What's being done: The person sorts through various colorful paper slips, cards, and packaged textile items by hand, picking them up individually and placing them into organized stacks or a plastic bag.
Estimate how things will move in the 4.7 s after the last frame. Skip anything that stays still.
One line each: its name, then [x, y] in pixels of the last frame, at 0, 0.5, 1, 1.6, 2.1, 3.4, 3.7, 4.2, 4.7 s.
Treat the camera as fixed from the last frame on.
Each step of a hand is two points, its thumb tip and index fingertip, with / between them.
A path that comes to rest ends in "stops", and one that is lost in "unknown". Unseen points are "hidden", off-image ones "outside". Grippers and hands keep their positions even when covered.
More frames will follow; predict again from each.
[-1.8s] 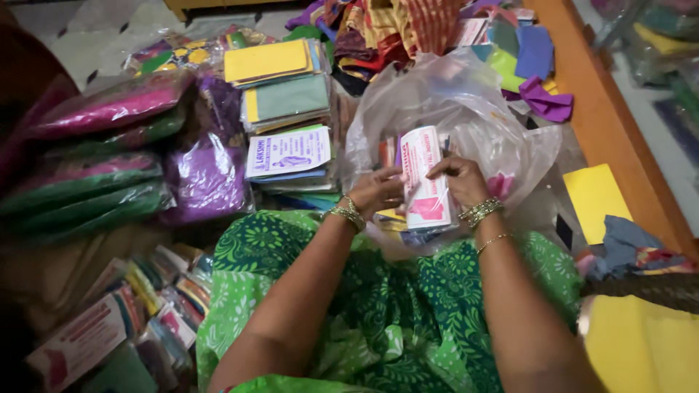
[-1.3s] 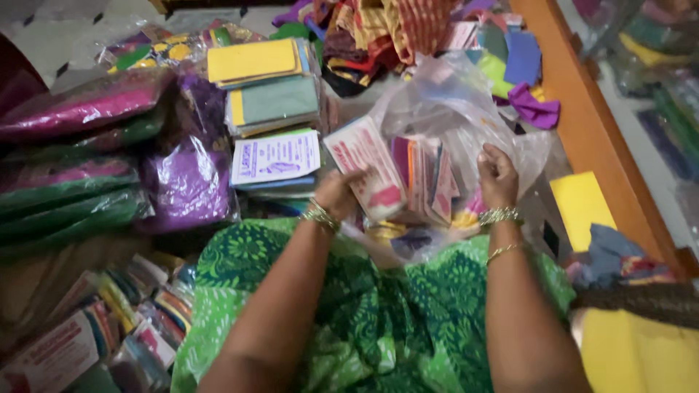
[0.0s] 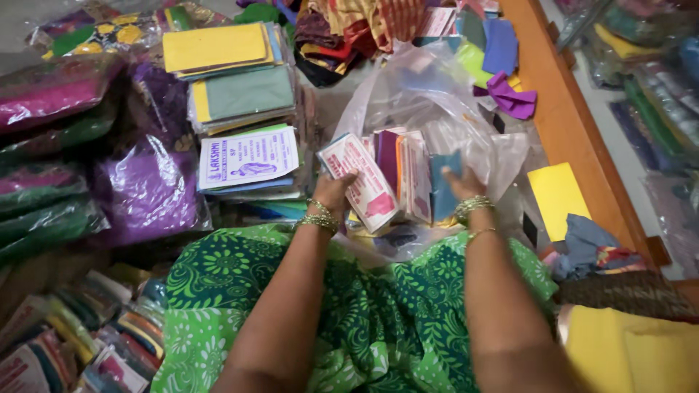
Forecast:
bundle of red-labelled fabric packets: [360, 182] [361, 171] [353, 159] [362, 173] [356, 171] [365, 185] [359, 180] [359, 178] [353, 178]
bunch of purple and orange fabric packets: [391, 164] [391, 164] [391, 164] [391, 164] [391, 164] [412, 169] [419, 170] [401, 161] [392, 159]
left hand: [359, 176]/[359, 171] [356, 164]/[363, 157] [327, 150]/[352, 143] [358, 166]/[358, 156] [354, 162]/[355, 154] [365, 177]/[362, 173] [359, 172]/[357, 168] [357, 171]/[354, 167] [353, 171]/[350, 168]
right hand: [443, 168]/[465, 163] [400, 173]/[391, 143] [361, 202]/[351, 168] [415, 182]/[425, 186] [438, 174]/[435, 173] [422, 186]/[436, 180] [449, 178]/[446, 171] [403, 177]/[422, 173] [386, 178]/[400, 160]

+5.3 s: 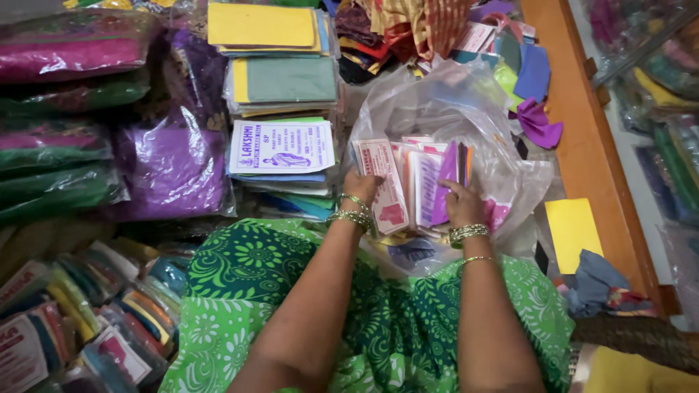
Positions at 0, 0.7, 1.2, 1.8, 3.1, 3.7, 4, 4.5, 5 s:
bundle of red-labelled fabric packets: [382, 186] [396, 164] [395, 163] [412, 185] [359, 81] [299, 75] [291, 66] [281, 61] [269, 62]
left hand: [382, 177]/[377, 174] [380, 155]/[393, 157] [379, 159]/[378, 139] [403, 180]/[403, 160] [277, 83]/[308, 60] [239, 56]/[211, 62] [253, 54]/[193, 49] [178, 57]/[175, 58] [235, 64]/[183, 62]
right hand: [446, 195]/[447, 173] [398, 207]/[389, 167] [439, 190]/[475, 152] [416, 209]/[428, 179] [383, 120]/[427, 66] [331, 54]/[333, 42] [331, 48]/[341, 24] [292, 73]/[321, 21] [275, 93]/[276, 50]

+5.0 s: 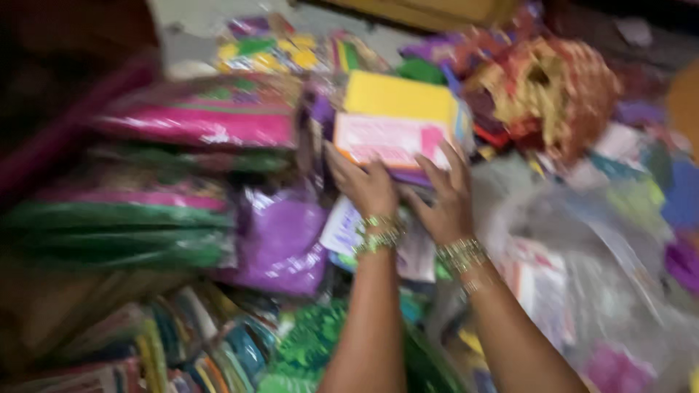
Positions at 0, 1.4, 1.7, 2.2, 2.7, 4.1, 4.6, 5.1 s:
blue-labelled Lakshmi packet: [543, 295] [542, 324] [588, 364] [472, 309] [472, 303] [493, 314] [463, 283] [455, 254]
orange fabric packet: hidden hidden hidden hidden hidden [548, 326] [577, 328] [592, 354]
left hand: [370, 152]/[323, 142] [511, 329]/[509, 320] [512, 328]/[506, 318] [467, 292]/[466, 285] [465, 287]/[464, 279] [494, 302]/[491, 301] [453, 270]/[450, 267] [454, 265]/[455, 265]
right hand: [403, 190]/[418, 153] [530, 340]/[553, 324] [583, 347]/[582, 346] [532, 349]/[544, 333] [523, 342]/[539, 333] [562, 333]/[553, 314] [547, 329]/[580, 310] [513, 322]/[543, 299]

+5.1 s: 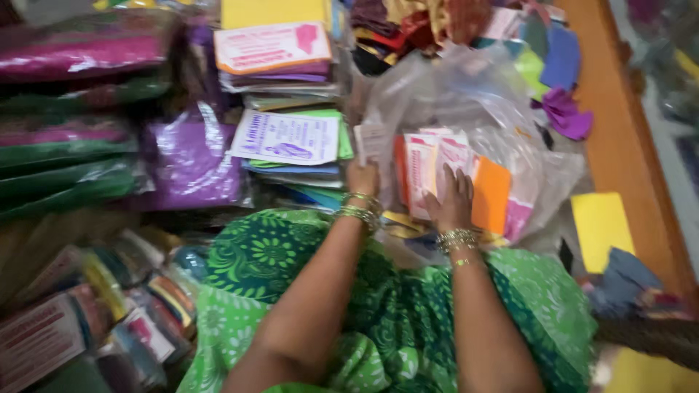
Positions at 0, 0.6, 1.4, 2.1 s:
blue-labelled Lakshmi packet: [371, 147] [304, 137] [295, 143] [295, 143]
left hand: [375, 158]/[377, 159] [227, 146]/[217, 146] [400, 136]/[395, 121] [394, 153]/[410, 169]
right hand: [432, 194]/[451, 166] [349, 126]/[365, 96] [434, 192]/[432, 180] [424, 195]/[427, 175]

